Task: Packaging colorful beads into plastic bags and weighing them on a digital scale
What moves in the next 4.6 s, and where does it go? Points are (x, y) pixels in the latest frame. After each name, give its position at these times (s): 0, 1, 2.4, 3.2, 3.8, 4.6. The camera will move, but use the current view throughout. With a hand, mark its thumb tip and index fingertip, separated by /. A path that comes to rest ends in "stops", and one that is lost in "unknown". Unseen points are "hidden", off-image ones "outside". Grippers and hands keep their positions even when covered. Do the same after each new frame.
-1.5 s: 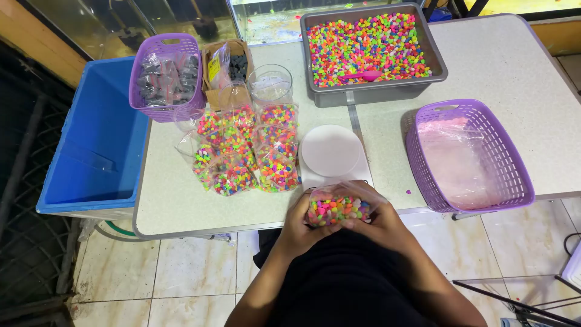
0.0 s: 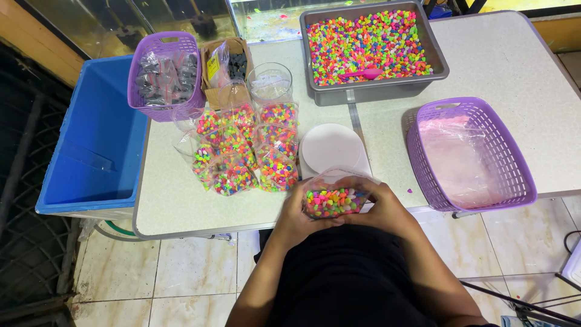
clear bag full of colorful beads: (333, 199) (326, 98) (322, 110) stops
left hand: (339, 223)/(318, 181) (277, 202)/(275, 205) stops
right hand: (338, 220)/(340, 183) (324, 113)/(331, 90) (331, 121)/(340, 103) (335, 125)/(339, 102) (465, 167)/(485, 159) (476, 173)/(491, 163)

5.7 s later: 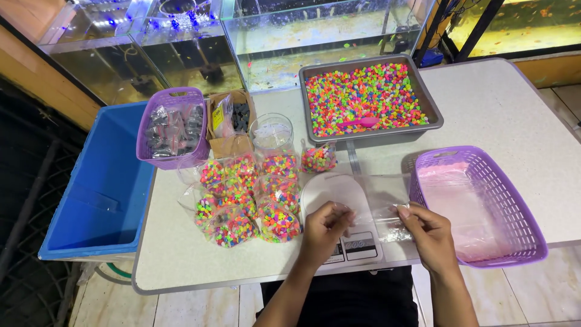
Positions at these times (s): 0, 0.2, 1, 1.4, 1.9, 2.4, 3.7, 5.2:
clear plastic bag: (372, 207) (365, 204) (362, 198) (356, 202) (365, 212) (360, 211) (349, 203) (361, 216)
left hand: (352, 215)/(350, 216) (346, 218)/(344, 217) (375, 252)/(372, 242) (378, 249)/(377, 255) (339, 231)/(342, 239) (338, 226)/(337, 211) (331, 218)/(322, 204) (343, 247)/(340, 239)
right hand: (402, 213)/(395, 208) (397, 211)/(394, 210) (389, 184)/(385, 185) (390, 187)/(379, 197) (394, 196)/(388, 202) (387, 199)/(382, 207) (380, 220)/(382, 226) (402, 195)/(390, 199)

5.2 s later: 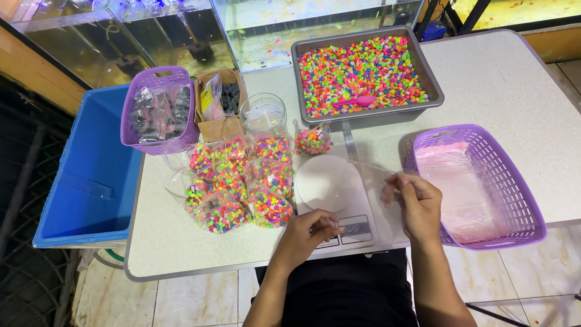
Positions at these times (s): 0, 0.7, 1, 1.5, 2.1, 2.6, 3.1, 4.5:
clear plastic bag: (359, 200) (350, 218) (342, 218) (348, 217) (346, 208) (347, 209) (340, 202) (328, 182)
left hand: (340, 232)/(338, 224) (359, 241)/(340, 197) (338, 223)/(326, 188) (327, 216)/(335, 197) (346, 221)/(346, 211) (346, 228)/(343, 231) (332, 227)/(340, 220) (321, 198)/(312, 201)
right hand: (402, 177)/(389, 182) (360, 213)/(344, 202) (363, 232)/(341, 202) (369, 207)/(369, 197) (363, 211)/(362, 210) (366, 211)/(364, 208) (366, 205)/(367, 202) (355, 105)/(349, 100)

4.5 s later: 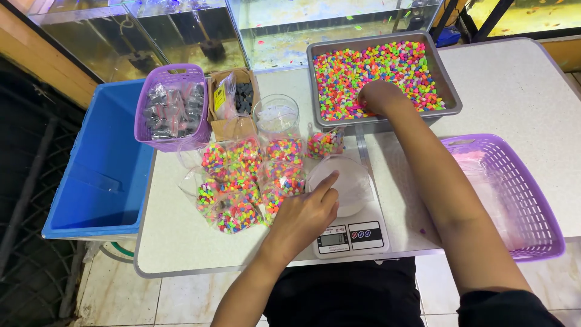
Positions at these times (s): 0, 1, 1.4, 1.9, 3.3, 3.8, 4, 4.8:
clear plastic bag: (343, 186) (342, 186) (342, 186) (345, 186) (349, 181) (351, 178) (351, 177) (350, 168)
pink plastic scoop: (365, 103) (361, 92) (350, 95) (352, 107) (352, 159) (363, 150) (366, 140) (403, 94)
left hand: (335, 203)/(326, 205) (334, 200)/(330, 205) (330, 197)/(331, 197) (334, 195)/(331, 196) (344, 183)/(338, 181) (346, 180)/(339, 181) (342, 186)/(334, 183) (339, 186)/(333, 188)
right hand: (368, 109)/(361, 103) (367, 95)/(367, 91) (355, 99)/(354, 98) (359, 105)/(357, 109) (368, 160)/(369, 157) (379, 155)/(386, 156) (383, 148)/(393, 148) (406, 89)/(409, 91)

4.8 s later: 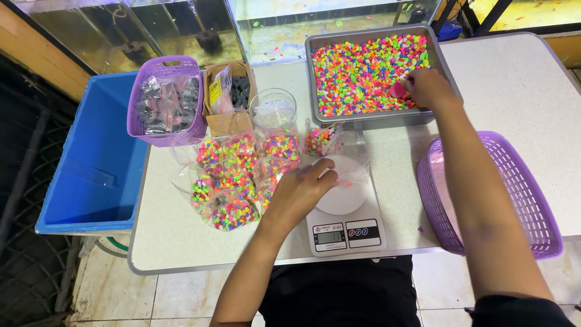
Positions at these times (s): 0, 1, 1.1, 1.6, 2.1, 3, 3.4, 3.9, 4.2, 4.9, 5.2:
pink plastic scoop: (401, 88) (384, 94) (385, 90) (367, 93) (358, 152) (374, 99) (350, 100) (348, 101) (348, 100) (352, 87) (355, 109)
right hand: (404, 83)/(407, 85) (390, 89)/(393, 100) (393, 84)/(394, 94) (380, 86)/(374, 92) (365, 146)/(364, 146) (382, 93)/(387, 97) (353, 97)/(357, 100) (352, 97)/(355, 106) (354, 93)/(355, 103) (364, 82)/(360, 89) (367, 98)/(361, 108)

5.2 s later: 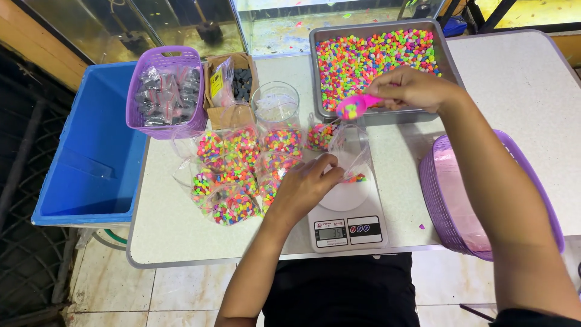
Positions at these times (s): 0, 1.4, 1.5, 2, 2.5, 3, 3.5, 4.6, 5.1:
pink plastic scoop: (360, 104) (394, 84) (389, 81) (372, 81) (376, 84) (376, 76) (366, 82) (355, 149) (394, 91)
left hand: (340, 176)/(335, 176) (338, 177)/(348, 175) (339, 176)/(349, 174) (341, 179)/(348, 173) (338, 180)/(343, 172) (339, 180)/(341, 171) (333, 178)/(336, 172) (335, 174)/(335, 175) (351, 178)/(345, 167)
right hand: (373, 92)/(367, 103) (399, 81)/(405, 83) (394, 78)/(398, 79) (370, 80)/(371, 83) (381, 81)/(379, 91) (384, 74)/(382, 83) (377, 73)/(391, 87) (361, 148)/(363, 143) (404, 83)/(410, 94)

